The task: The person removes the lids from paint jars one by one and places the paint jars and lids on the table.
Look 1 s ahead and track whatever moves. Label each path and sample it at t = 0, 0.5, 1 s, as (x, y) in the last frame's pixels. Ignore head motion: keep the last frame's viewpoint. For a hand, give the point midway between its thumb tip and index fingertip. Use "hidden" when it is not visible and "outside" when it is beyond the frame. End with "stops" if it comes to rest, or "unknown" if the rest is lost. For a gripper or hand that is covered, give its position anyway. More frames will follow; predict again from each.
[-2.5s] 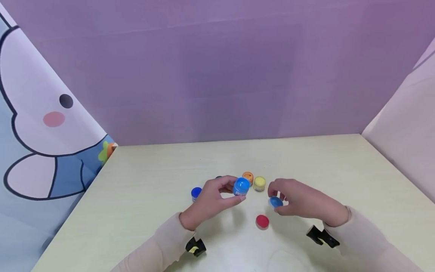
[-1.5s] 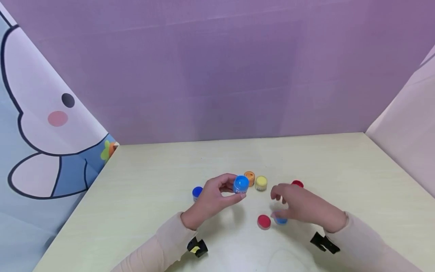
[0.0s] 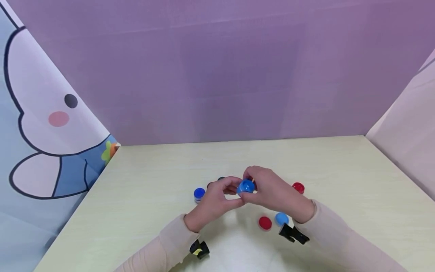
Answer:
light blue paint jar: (246, 187) (262, 185) (276, 183)
right hand: (242, 191) (257, 188) (272, 185)

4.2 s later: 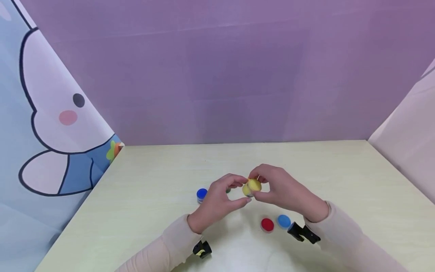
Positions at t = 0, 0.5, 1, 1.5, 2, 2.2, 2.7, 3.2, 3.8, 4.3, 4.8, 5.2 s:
yellow paint jar: (248, 190) (246, 190) (249, 195) (250, 197) (251, 199) (250, 198) (250, 197) (250, 198) (252, 200) stops
yellow jar lid: (254, 185) (253, 185) (255, 189) (256, 191) (258, 193) (257, 192) (256, 191) (256, 191) (258, 195) (260, 199) (259, 199) (256, 195)
left hand: (248, 191) (250, 191) (252, 197) (254, 198) (255, 201) (254, 200) (254, 200) (253, 200) (255, 202) (256, 206) (256, 205) (254, 204)
right hand: (250, 189) (249, 189) (251, 193) (252, 195) (254, 200) (252, 197) (253, 193) (253, 195) (253, 199) (255, 206) (254, 202) (254, 200)

